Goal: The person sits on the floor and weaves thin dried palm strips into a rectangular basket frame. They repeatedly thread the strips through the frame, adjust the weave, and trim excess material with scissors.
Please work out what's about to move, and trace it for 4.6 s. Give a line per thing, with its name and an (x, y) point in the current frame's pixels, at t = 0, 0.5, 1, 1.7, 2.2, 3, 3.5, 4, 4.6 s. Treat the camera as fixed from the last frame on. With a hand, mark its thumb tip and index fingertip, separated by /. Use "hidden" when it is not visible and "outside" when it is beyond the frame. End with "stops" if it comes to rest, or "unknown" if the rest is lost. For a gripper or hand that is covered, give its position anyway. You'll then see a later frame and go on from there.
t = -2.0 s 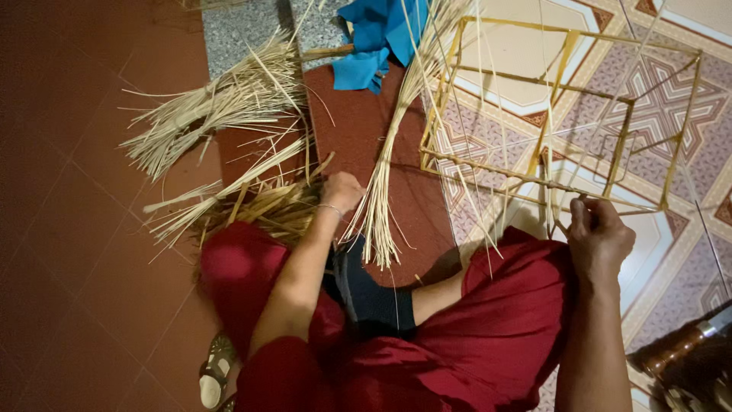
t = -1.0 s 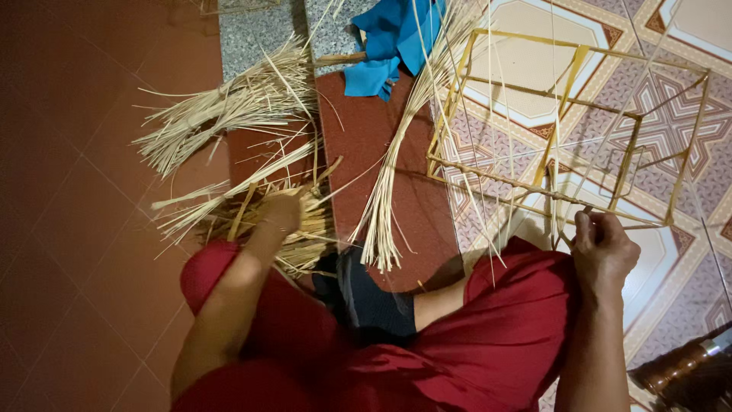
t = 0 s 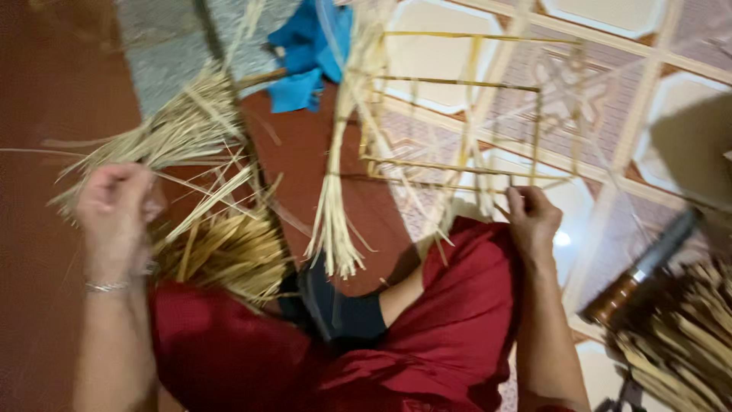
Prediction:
flat tan palm binding strip: (503, 204) (498, 188) (491, 190) (530, 180) (551, 125) (531, 155) (536, 119) (527, 120) (488, 167)
thin pale palm strip: (160, 175) (459, 71) (490, 70) (497, 74) (498, 75) (502, 79) (501, 82) (497, 79) (495, 77)
left hand: (145, 174)/(142, 171) (499, 116)/(496, 118) (498, 160)/(493, 163) (503, 159)/(499, 159) (487, 174)/(497, 164) (499, 177)/(500, 172) (496, 174)/(499, 170) (492, 177)/(489, 179) (493, 177)/(493, 165)
right hand: (512, 191)/(516, 191) (506, 205)/(510, 206) (495, 202)/(493, 207) (565, 188)/(547, 200) (583, 103)/(546, 112) (505, 199)/(521, 203) (500, 192)/(504, 184) (503, 189)/(511, 186) (483, 195)/(478, 203)

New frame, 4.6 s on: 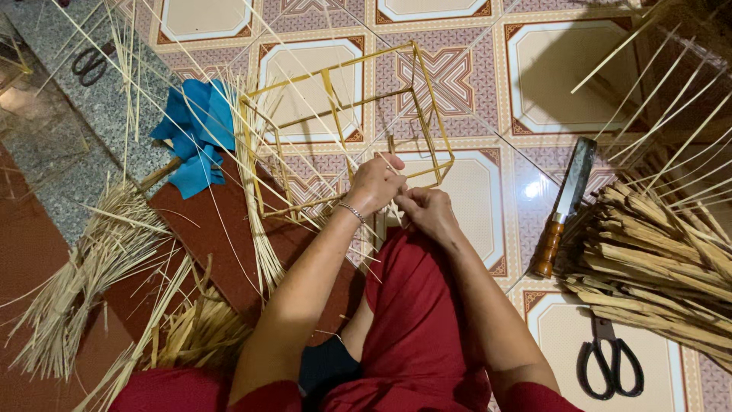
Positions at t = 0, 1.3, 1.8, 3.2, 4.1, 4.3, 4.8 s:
flat tan palm binding strip: (395, 172) (426, 121) (403, 158) (415, 175) (425, 186) stops
thin pale palm strip: hidden hidden hidden hidden (216, 204) (210, 212) (197, 219)
left hand: (402, 180)/(399, 169) (402, 183)/(406, 168) (405, 187)/(411, 177) (402, 186)/(400, 155) (255, 269)/(257, 278) (254, 270)/(254, 277) (224, 308)/(222, 307)
right hand: (399, 199)/(400, 207) (456, 105)/(418, 117) (419, 192)/(423, 180) (417, 187)/(416, 187) (427, 180)/(433, 182) stops

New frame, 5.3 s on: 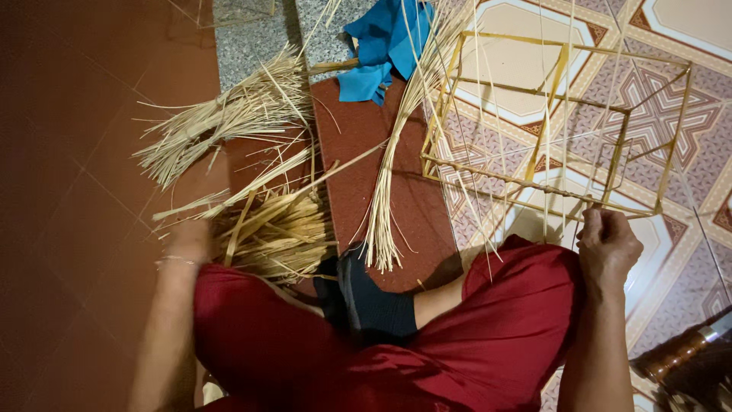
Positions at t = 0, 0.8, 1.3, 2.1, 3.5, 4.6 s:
flat tan palm binding strip: (583, 212) (587, 220) (589, 215) (593, 216) (623, 159) (573, 212)
thin pale palm strip: (326, 175) (342, 56) (615, 87) (608, 94) (604, 109) (613, 105)
left hand: (216, 238)/(219, 228) (451, 130)/(466, 125) (605, 172)/(612, 172) (598, 168)/(592, 168) (590, 198)/(597, 193) (601, 189)/(595, 191)
right hand: (593, 211)/(590, 214) (593, 221)/(594, 228) (588, 227)/(588, 226) (608, 228)/(599, 244) (598, 216)/(595, 214) (569, 221)/(573, 217)

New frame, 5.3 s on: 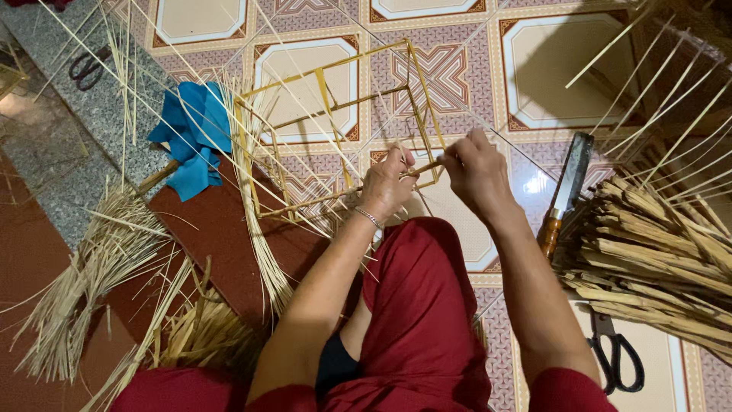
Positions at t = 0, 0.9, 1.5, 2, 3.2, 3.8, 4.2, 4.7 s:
flat tan palm binding strip: (432, 165) (424, 177) (427, 148) (431, 170) (438, 174) stops
thin pale palm strip: hidden hidden hidden hidden hidden (243, 218) (243, 256) (216, 312)
left hand: (415, 177)/(410, 157) (410, 179)/(415, 174) (410, 174)/(417, 153) (412, 171)/(417, 174) (224, 233)/(225, 223) (249, 267)/(252, 270) (235, 325)/(233, 330) outside
right hand: (441, 156)/(450, 156) (422, 193)/(430, 179) (429, 125)/(437, 126) (443, 167)/(441, 168) (431, 167)/(439, 173) (439, 173)/(445, 175) stops

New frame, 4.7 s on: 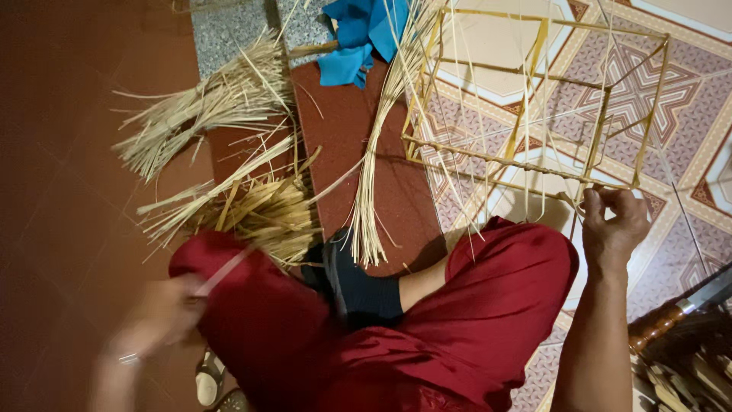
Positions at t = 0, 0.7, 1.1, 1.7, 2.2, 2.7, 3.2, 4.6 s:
flat tan palm binding strip: (584, 200) (589, 197) (593, 191) (600, 188) (597, 192) (601, 197) (597, 200) (605, 212)
thin pale palm strip: (309, 203) (335, 92) (366, 110) (395, 148) (373, 147) (366, 124) (363, 136) (162, 181)
thin pale palm strip: hidden hidden hidden hidden hidden (378, 128) (369, 152) (221, 138)
left hand: (189, 313)/(199, 304) (350, 168)/(351, 168) (368, 196)/(365, 201) (386, 218)/(382, 225) (358, 223)/(360, 228) (356, 208)/(353, 215) (339, 203)/(341, 199) (308, 227)/(312, 235)
right hand: (591, 197)/(599, 206) (594, 197)/(597, 200) (593, 193)/(596, 198) (597, 194)/(601, 199) (597, 203)/(602, 199) (597, 208)/(602, 208) (593, 209)/(598, 209) (406, 243)/(398, 231)

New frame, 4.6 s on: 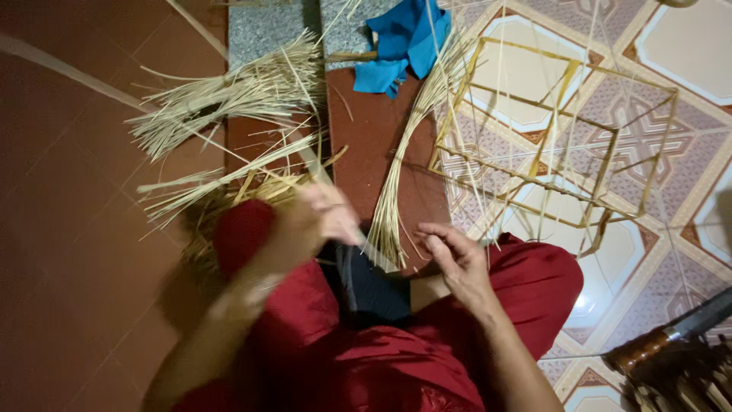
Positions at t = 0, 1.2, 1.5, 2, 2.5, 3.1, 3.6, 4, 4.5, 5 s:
flat tan palm binding strip: (597, 232) (597, 232) (597, 232) (597, 232) (597, 232) (584, 221) (589, 226) (619, 259) (628, 194) (633, 167)
thin pale palm strip: (217, 147) (394, 100) (402, 106) (417, 96) (446, 93) (617, 92) (608, 113) (617, 121) (619, 130) (625, 137)
thin pale palm strip: (280, 114) (442, 92) (407, 112) (419, 102) (447, 98) (618, 98) (609, 118) (617, 127) (619, 136) (624, 142)
left hand: (348, 211)/(350, 220) (434, 157)/(441, 153) (438, 149)/(445, 144) (465, 146)/(469, 143) (505, 144)/(515, 151) (638, 142)/(644, 147) (609, 189)/(608, 189) (603, 193)/(595, 195) (587, 203)/(594, 201) (586, 207)/(581, 205)
right hand: (431, 241)/(422, 229) (486, 261)/(482, 253) (499, 267)/(498, 255) (523, 262)/(517, 250) (542, 256)/(536, 254) (583, 230)/(589, 228) (595, 239)/(586, 248) (640, 224)/(622, 223) (652, 209)/(624, 198) (577, 223)/(583, 223)

